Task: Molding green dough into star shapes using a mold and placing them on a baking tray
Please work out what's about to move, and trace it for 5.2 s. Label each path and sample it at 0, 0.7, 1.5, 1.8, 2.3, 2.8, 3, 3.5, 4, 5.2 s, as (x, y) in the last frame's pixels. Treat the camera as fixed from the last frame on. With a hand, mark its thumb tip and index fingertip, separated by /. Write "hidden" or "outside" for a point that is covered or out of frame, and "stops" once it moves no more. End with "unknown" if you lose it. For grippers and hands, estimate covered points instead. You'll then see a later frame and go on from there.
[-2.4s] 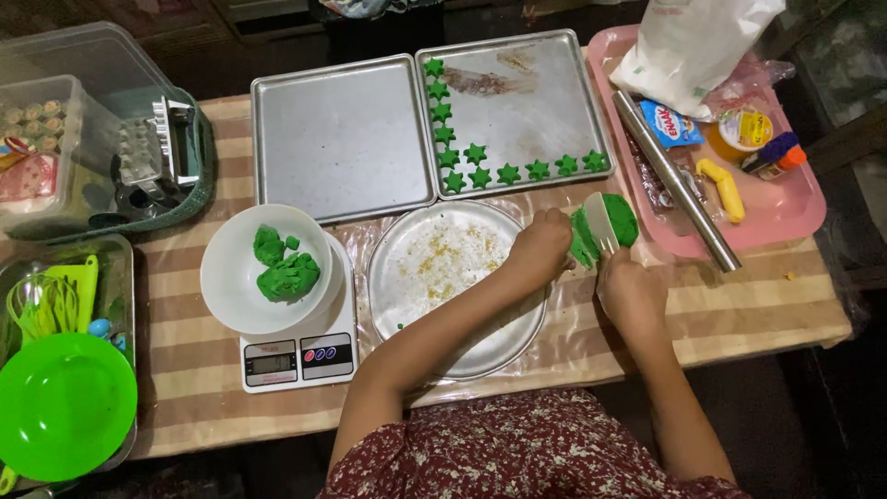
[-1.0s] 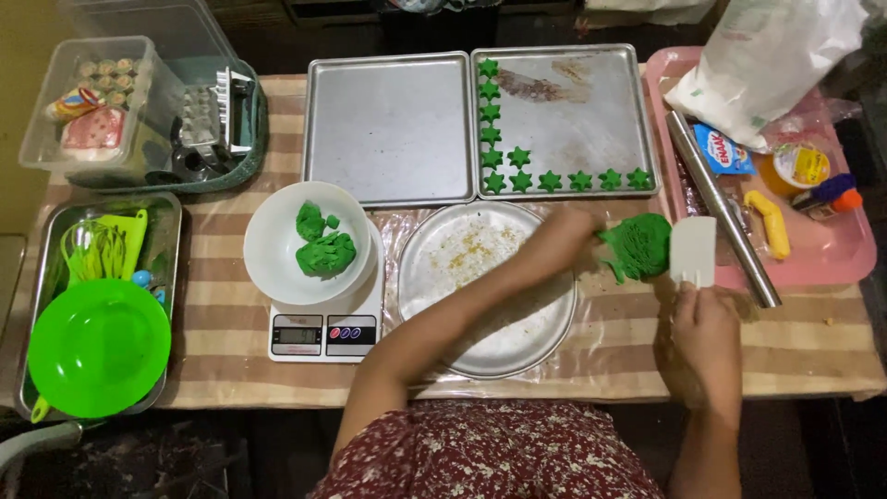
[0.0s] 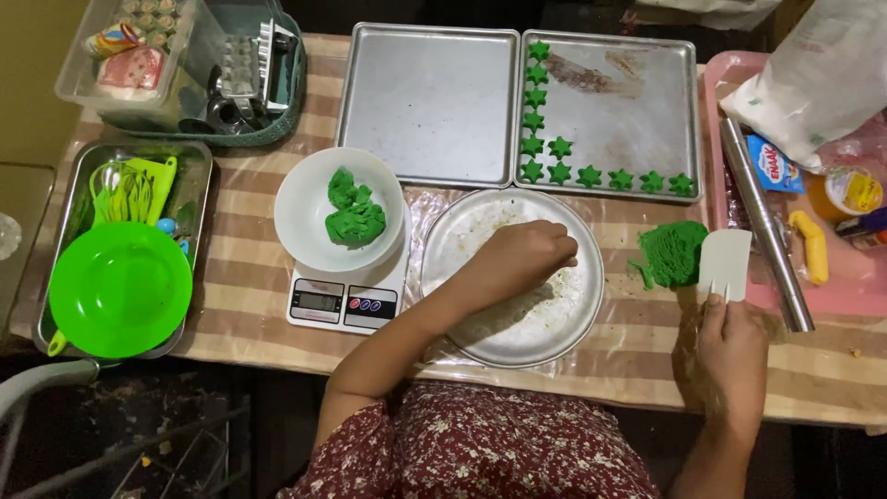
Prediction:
white spatula: (718, 299) (781, 272) (808, 228) (811, 216) (841, 235) stops
lump of green dough: (353, 213) (353, 213) (360, 207) (359, 207) (355, 199) (501, 203) (572, 234) (566, 240) (563, 249) (535, 237)
left hand: (567, 261)/(555, 262) (531, 238)/(543, 229) (388, 209)/(368, 184) (387, 202)/(377, 197) (369, 187)/(347, 211) (502, 153)/(526, 177) (566, 187)/(577, 201) (559, 209)/(583, 197) (575, 217)/(595, 176) (569, 207)/(564, 223)
right hand: (716, 299)/(713, 320) (738, 280)/(745, 279) (807, 211)/(823, 208) (820, 208)/(823, 203) (839, 204)/(831, 203) (585, 181)/(537, 174) (579, 175)/(556, 182) (568, 199)/(559, 217) (577, 205)/(557, 231) (589, 222)/(570, 197)

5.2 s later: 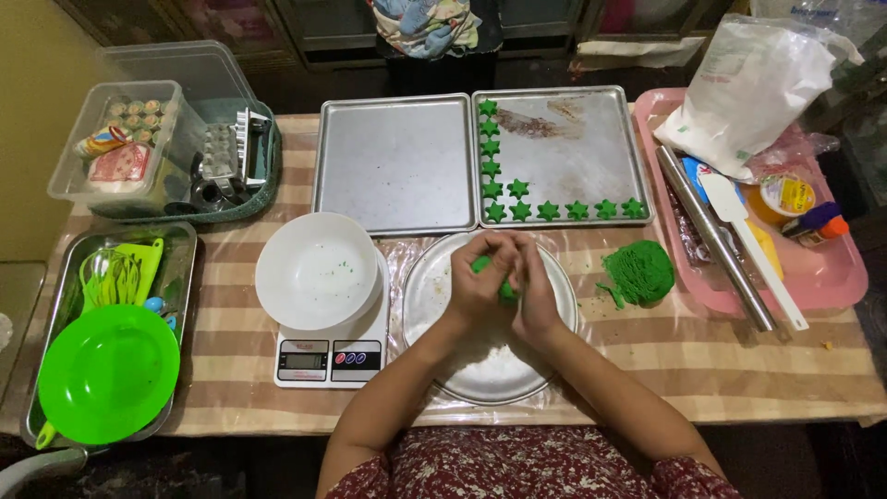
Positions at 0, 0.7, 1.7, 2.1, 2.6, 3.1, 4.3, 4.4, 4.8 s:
lump of green dough: (495, 274) (536, 290) (512, 277) (525, 293) (527, 289) (486, 269) (519, 285) (519, 286) (528, 275)
left hand: (519, 244)/(519, 259) (546, 275)/(561, 222) (487, 230)/(514, 226) (524, 258)/(544, 236) (560, 279)/(553, 281) (510, 233)/(502, 236) (510, 240)/(544, 235) (509, 242)/(541, 237) (540, 262)/(546, 225)
right hand: (540, 256)/(522, 235) (556, 234)/(535, 272) (522, 236)/(495, 257) (534, 237)/(530, 280) (578, 238)/(562, 225) (504, 257)/(509, 230) (504, 259)/(513, 250) (515, 255)/(522, 252) (533, 280)/(530, 238)

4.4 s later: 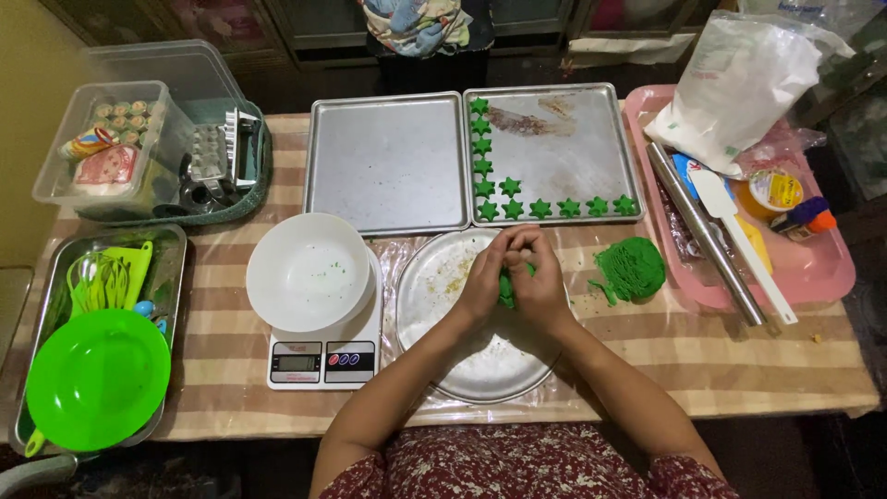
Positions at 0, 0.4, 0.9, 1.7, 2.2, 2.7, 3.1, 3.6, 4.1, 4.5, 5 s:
lump of green dough: (511, 283) (520, 272) (490, 267) (517, 273) (511, 287) (501, 275) (516, 274) (507, 279) (503, 281) (510, 273) (519, 255)
left hand: (500, 239)/(532, 233) (531, 258)/(537, 221) (497, 251)/(505, 234) (512, 245)/(519, 208) (510, 254)/(520, 208) (461, 235)/(489, 214) (393, 241)/(411, 219) (332, 275)/(331, 272) (334, 271)/(333, 273) (509, 263)/(503, 258) (526, 253)/(522, 223)
right hand: (506, 252)/(513, 249) (525, 277)/(521, 235) (522, 243)/(500, 232) (523, 246)/(510, 228) (514, 255)/(500, 255) (497, 261)/(470, 257) (527, 229)/(514, 254) (511, 239)/(499, 261) (504, 244)/(491, 265) (516, 231)/(499, 236) (533, 225)/(527, 228)

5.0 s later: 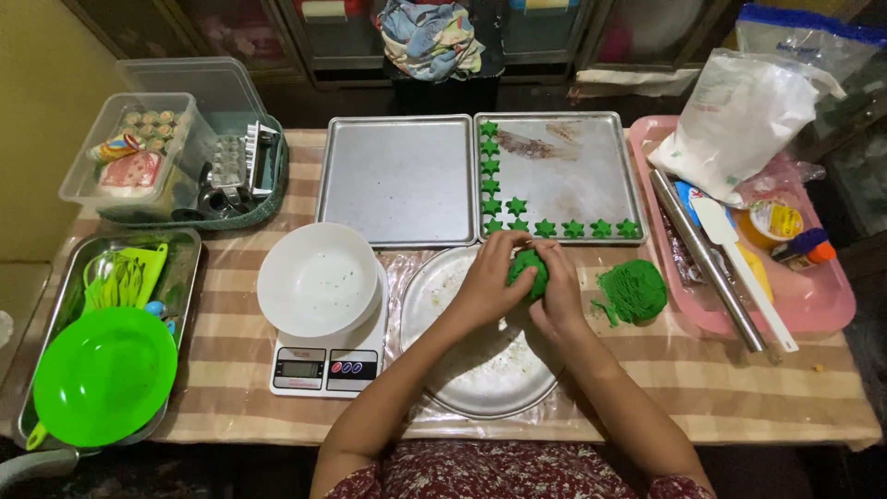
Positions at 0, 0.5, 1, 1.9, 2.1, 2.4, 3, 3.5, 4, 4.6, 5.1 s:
lump of green dough: (527, 274) (527, 277) (530, 275) (482, 271) (502, 275) (520, 283) (515, 254) (510, 255) (524, 266) (519, 242) (489, 249)
left hand: (534, 272)/(531, 243) (531, 281)/(532, 241) (539, 290)/(539, 240) (479, 239)/(489, 249) (502, 253)/(511, 261) (524, 274)/(535, 238) (566, 256)/(553, 249) (559, 248)/(535, 250) (507, 220)/(529, 197) (555, 236)/(553, 205) (526, 224)/(519, 188)
right hand: (541, 245)/(535, 249) (541, 240)/(525, 256) (552, 257)/(525, 255) (498, 276)/(484, 260) (510, 266)/(501, 243) (517, 279)/(512, 259) (616, 231)/(616, 142) (559, 210)/(501, 174) (540, 220)/(516, 269) (556, 246)/(567, 200) (558, 215)/(554, 175)

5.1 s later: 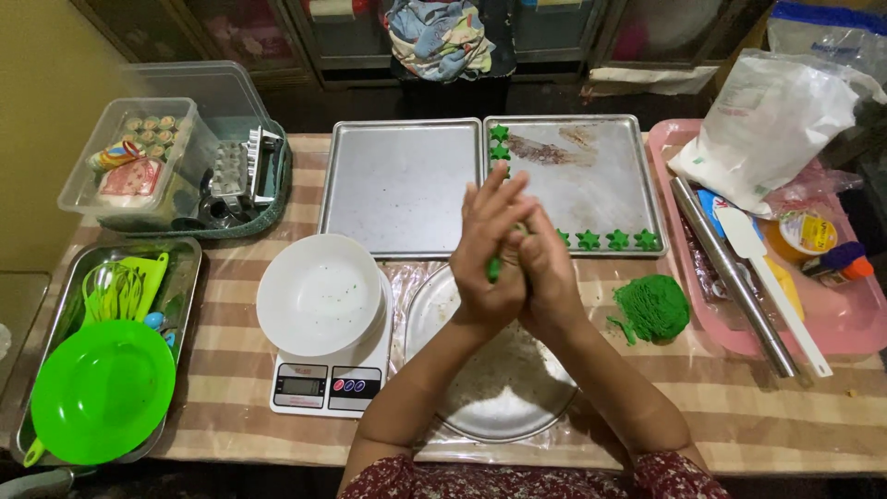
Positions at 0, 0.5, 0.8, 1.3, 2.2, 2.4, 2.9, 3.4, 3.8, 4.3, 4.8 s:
lump of green dough: (500, 266) (548, 262) (537, 250) (523, 271) (511, 272) (549, 267) (546, 283) (535, 282) (545, 263) (520, 286) (538, 284)
left hand: (541, 240)/(533, 200) (585, 342)/(565, 207) (441, 293)/(494, 152) (454, 204)/(522, 168) (525, 240)/(500, 235) (550, 248)/(558, 204) (531, 238)/(526, 164) (505, 214)/(512, 183) (565, 286)/(563, 204) (520, 241)/(519, 224) (513, 239)/(513, 164)
right hand: (577, 230)/(571, 184) (585, 223)/(548, 184) (489, 271)/(513, 196) (487, 269)/(480, 248) (545, 237)/(527, 221) (545, 235)/(534, 231) (531, 242)/(513, 219) (520, 259)/(515, 273) (558, 302)/(545, 214) (594, 295)/(547, 238) (566, 301)/(514, 247)

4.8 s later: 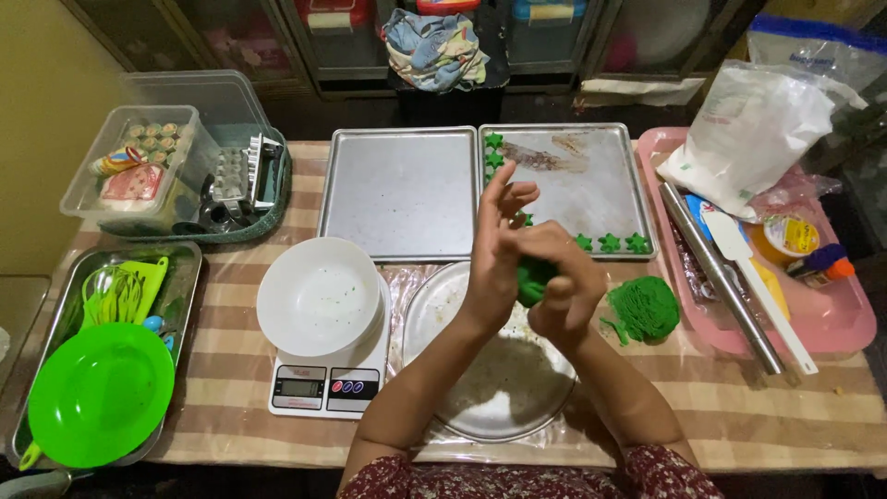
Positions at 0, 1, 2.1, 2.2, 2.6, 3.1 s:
lump of green dough: (534, 279) (510, 275) (527, 275) (514, 277) (546, 259) (514, 265)
left hand: (510, 235)/(509, 166) (499, 232)/(503, 219) (580, 255)/(571, 221) (561, 248)/(552, 222) (545, 239)/(556, 176) (476, 275)/(518, 156)
right hand: (561, 292)/(511, 244) (585, 243)/(543, 206) (603, 290)/(581, 246) (590, 259)/(563, 224) (578, 222)/(568, 174) (503, 262)/(512, 176)

